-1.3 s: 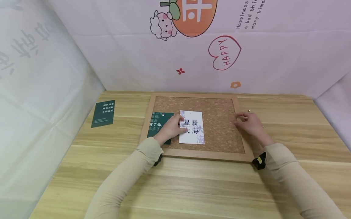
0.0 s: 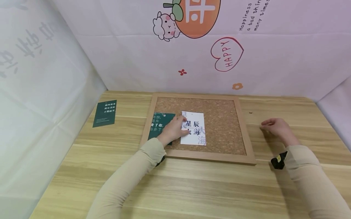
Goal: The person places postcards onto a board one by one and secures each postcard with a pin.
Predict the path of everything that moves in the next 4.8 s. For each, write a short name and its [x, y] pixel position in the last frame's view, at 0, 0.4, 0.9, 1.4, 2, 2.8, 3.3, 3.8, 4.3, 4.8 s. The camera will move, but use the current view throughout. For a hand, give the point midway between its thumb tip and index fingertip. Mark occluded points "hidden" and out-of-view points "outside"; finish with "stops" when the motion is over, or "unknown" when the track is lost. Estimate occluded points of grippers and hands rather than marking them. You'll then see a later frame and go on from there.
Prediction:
small metal thumbtack: [262, 128] [261, 128] [261, 128] [262, 128] [254, 119] [224, 108] [204, 109] [194, 113] stops
right hand: [265, 125] [266, 126] [266, 128] [266, 129] [257, 119] [228, 108] [208, 109] [198, 112] stops

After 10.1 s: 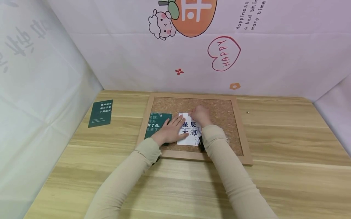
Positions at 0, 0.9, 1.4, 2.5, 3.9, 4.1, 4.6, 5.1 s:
right hand: [195, 116] [195, 115] [196, 115] [202, 110] [237, 117] [238, 119] [238, 121] [239, 122]

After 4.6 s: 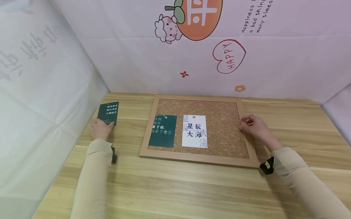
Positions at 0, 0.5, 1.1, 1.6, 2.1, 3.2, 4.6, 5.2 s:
green postcard with three lines of white text: [108, 114] [109, 115] [108, 115] [112, 115] [119, 104] [173, 99] [221, 125] [226, 131]
left hand: [108, 123] [109, 124] [112, 119] [109, 115] [116, 105] [172, 102] [220, 126] [226, 133]

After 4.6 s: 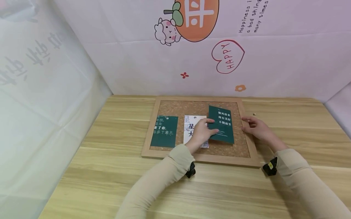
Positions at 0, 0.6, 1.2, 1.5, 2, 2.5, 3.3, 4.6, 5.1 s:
green postcard with three lines of white text: [221, 125] [227, 131] stops
left hand: [221, 125] [227, 132] stops
right hand: [245, 122] [245, 122] [245, 122] [245, 122] [245, 122] [245, 122] [263, 113] [256, 116] [257, 117]

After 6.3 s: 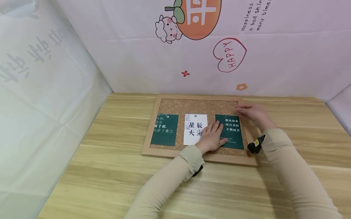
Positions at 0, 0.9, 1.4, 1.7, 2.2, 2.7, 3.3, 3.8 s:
small metal thumbtack: [236, 109] [226, 116] stops
right hand: [239, 107] [229, 114] stops

